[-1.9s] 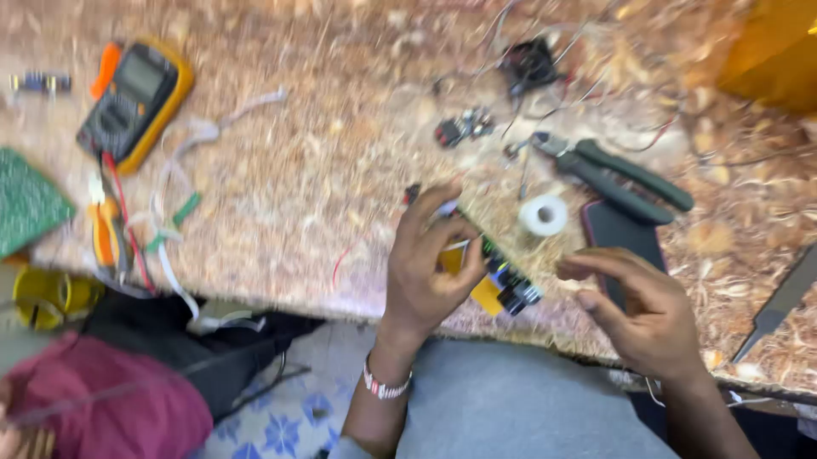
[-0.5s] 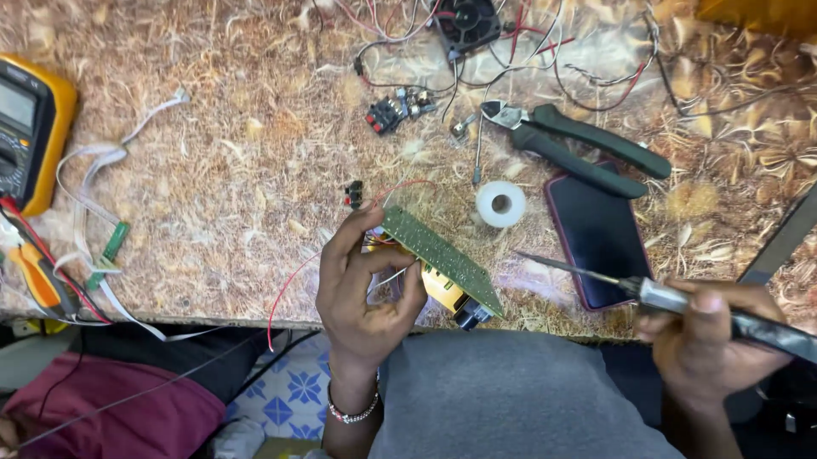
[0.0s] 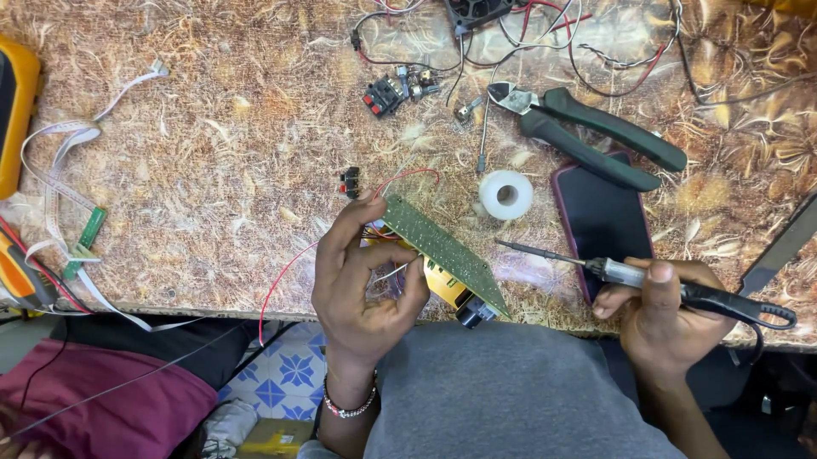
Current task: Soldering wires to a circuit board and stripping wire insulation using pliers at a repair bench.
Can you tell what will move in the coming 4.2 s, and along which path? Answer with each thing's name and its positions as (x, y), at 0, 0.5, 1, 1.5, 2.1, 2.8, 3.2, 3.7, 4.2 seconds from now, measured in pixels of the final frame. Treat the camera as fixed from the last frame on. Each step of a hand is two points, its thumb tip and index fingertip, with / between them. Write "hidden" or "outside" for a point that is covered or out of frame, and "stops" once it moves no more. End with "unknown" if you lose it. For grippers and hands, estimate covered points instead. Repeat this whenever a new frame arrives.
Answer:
soldering iron: (625, 274) (623, 271) (623, 270) (639, 246) (580, 227) (584, 221) (580, 223) (613, 216) (682, 163)
left hand: (414, 255)/(408, 250) (411, 255)/(405, 252) (411, 254)/(404, 249) (414, 255)/(406, 249) (415, 252)/(407, 245) (413, 249)/(407, 244) (413, 249)/(406, 243) (412, 253)/(406, 247) (282, 298)/(281, 281)
right hand: (658, 262)/(623, 268) (655, 261)/(621, 263) (654, 260)/(620, 266) (674, 234)/(642, 243) (609, 201)/(578, 223) (616, 193)/(583, 214) (612, 197)/(576, 216) (658, 202)/(621, 208) (734, 290)/(698, 254)

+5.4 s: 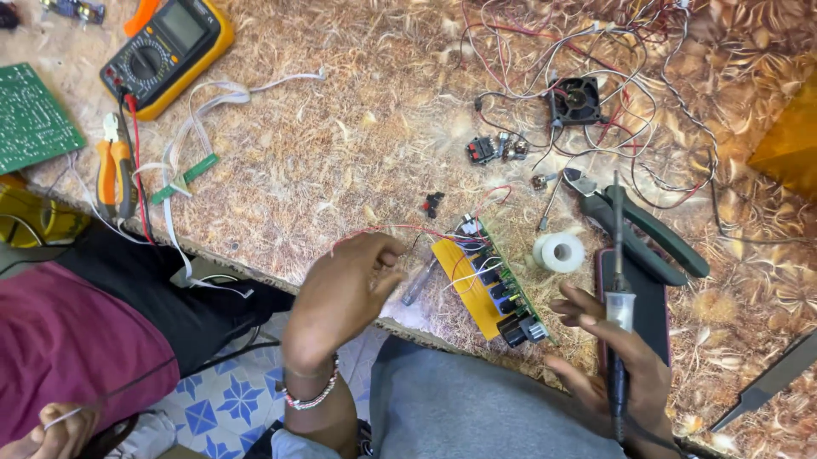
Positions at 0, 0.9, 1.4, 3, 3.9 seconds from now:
soldering iron: (619, 312) outside (810, 373) hidden hidden
green-handled cutting pliers: (632, 223) (632, 223) (632, 223) (632, 223) (682, 306)
short red and white wire pair: hidden outside (466, 29) (413, 295) (442, 342)
left hand: (413, 276)/(402, 256) outside (474, 30)/(457, 7) (451, 288)/(468, 295) (401, 267)/(467, 247)
right hand: (544, 369)/(585, 317) (760, 417)/(746, 355) (736, 413)/(732, 357) outside (701, 325)/(680, 296)

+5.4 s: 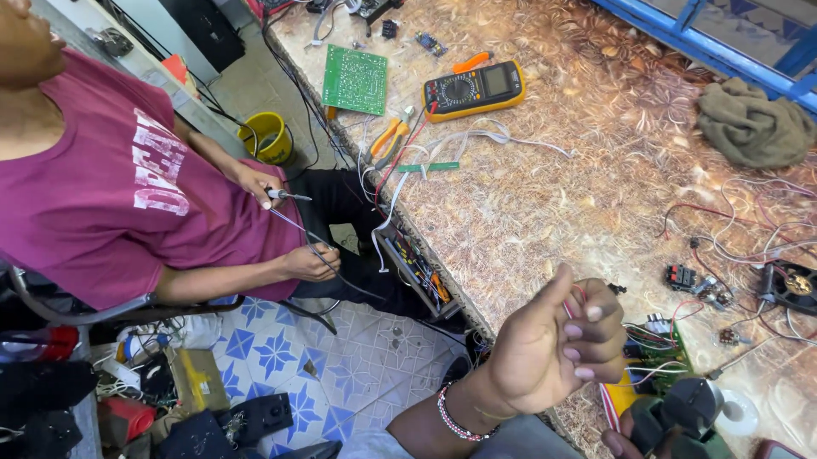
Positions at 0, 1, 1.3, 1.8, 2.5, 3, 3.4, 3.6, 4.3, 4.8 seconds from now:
green-handled cutting pliers: (679, 421) outside (662, 455) (674, 457) (670, 458) outside outside outside outside outside
short red and white wire pair: (587, 351) (655, 332) (669, 354) (684, 360) (693, 368) (689, 369) (682, 370) (683, 381) (655, 377) (665, 379)
left hand: (567, 267)/(589, 319) (656, 327)/(709, 358) (669, 347)/(717, 390) (685, 358)/(721, 398) (693, 361)/(728, 399) (691, 365)/(726, 400) (693, 376)/(722, 396) (695, 392)/(722, 391) (668, 332)/(693, 341) (668, 356)/(665, 394)
right hand: (593, 405)/(628, 444) outside outside outside outside/(627, 449) outside outside outside/(745, 458) outside outside

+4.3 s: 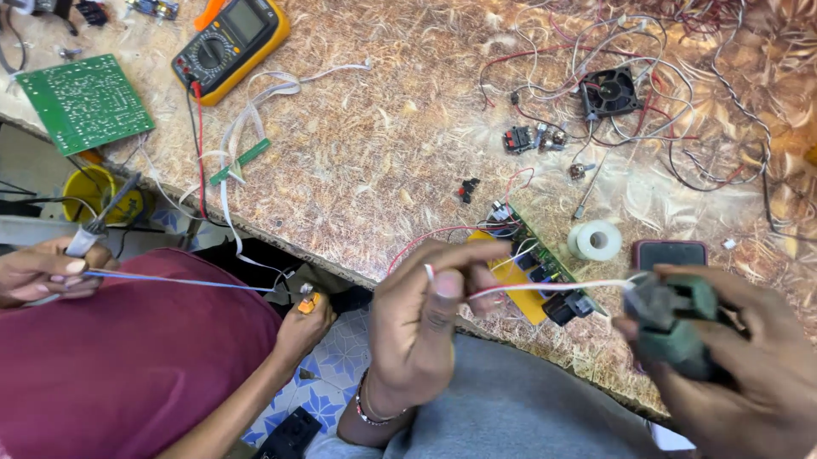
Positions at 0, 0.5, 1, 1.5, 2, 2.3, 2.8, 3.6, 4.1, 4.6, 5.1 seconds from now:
green-handled cutting pliers: (673, 321) (684, 234) (645, 324) (644, 319) (644, 322) (644, 319) (643, 322) (657, 330) (652, 295) (670, 316) (693, 331)
short red and white wire pair: (498, 291) (498, 298) (557, 290) (554, 291) (549, 294) (549, 292) (549, 292) (555, 305) (605, 331) (616, 364) (602, 336)
left hand: (450, 279)/(501, 250) (484, 280)/(509, 306) (549, 288)/(569, 267) (548, 286)/(556, 275) (539, 278)/(554, 278) (537, 280)/(552, 275) (538, 279)/(551, 278) (553, 311)/(555, 288) (598, 338)/(610, 324) (608, 369)/(608, 348) (608, 356)/(611, 336)
right hand: (624, 323)/(638, 314) (661, 256)/(687, 236) (641, 342)/(645, 318) (650, 323)/(653, 299) (667, 338)/(666, 298) (661, 319)/(668, 294) (678, 354)/(681, 318) (673, 351)/(657, 312) (605, 344)/(597, 327) (626, 378)/(604, 358) (612, 353)/(608, 340)

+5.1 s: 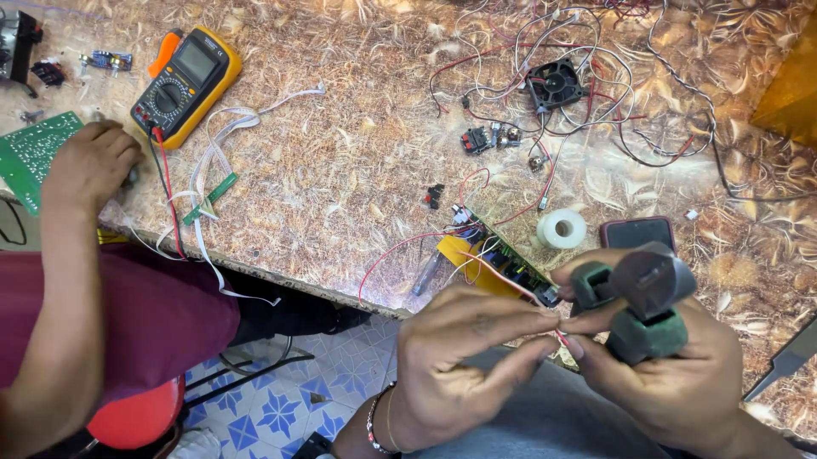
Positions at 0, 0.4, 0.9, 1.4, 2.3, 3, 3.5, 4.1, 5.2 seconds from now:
green-handled cutting pliers: (636, 306) (624, 323) (619, 326) (601, 347) (583, 364) (619, 338) (617, 344) (604, 348) (739, 233)
short red and white wire pair: (551, 324) (532, 314) (520, 340) (483, 362) (493, 365) (516, 357) (521, 351) (528, 351) (456, 301)
left hand: (554, 343)/(554, 323) (534, 332)/(531, 325) (524, 347)/(539, 375) (484, 367)/(509, 377) (491, 371)/(499, 386) (502, 339)/(507, 392) (516, 356)/(516, 389) (521, 350)/(508, 377) (460, 304)/(464, 328)
right hand: (567, 338)/(562, 326) (558, 346)/(554, 330) (552, 353)/(564, 327) (615, 370)/(603, 338) (557, 378)/(574, 388) (600, 352)/(599, 339) (625, 362)/(608, 339) (587, 367)/(594, 360) (723, 247)/(755, 228)

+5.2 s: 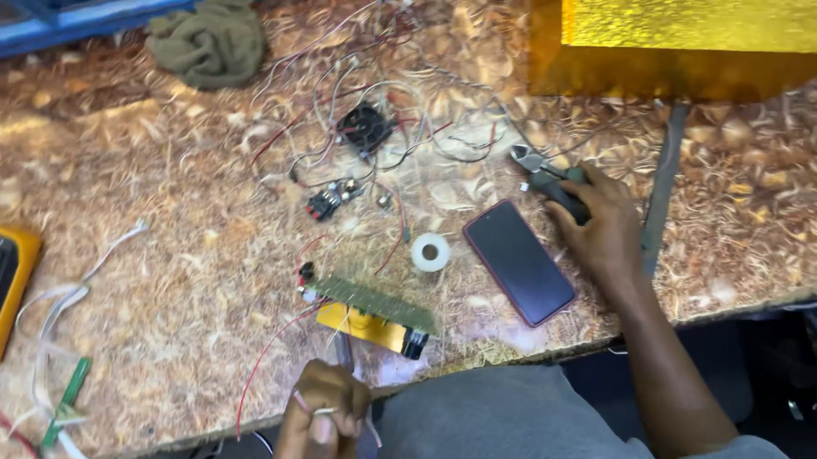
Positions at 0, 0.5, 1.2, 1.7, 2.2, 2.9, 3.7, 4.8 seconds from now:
soldering iron: hidden hidden (513, 260) (455, 249) (608, 353) (566, 354) (558, 358) (557, 355)
green-handled cutting pliers: (559, 185) (582, 197) stops
short red and white wire pair: (325, 411) (322, 399) (485, 378) (444, 332) (447, 327) (447, 323) stops
white solder spool: (430, 252) (430, 252) (430, 252) (450, 277) stops
left hand: (324, 419)/(352, 427) (334, 375)/(313, 414) (485, 389)/(483, 373) (445, 336)/(442, 331) (450, 330)/(443, 326) stops

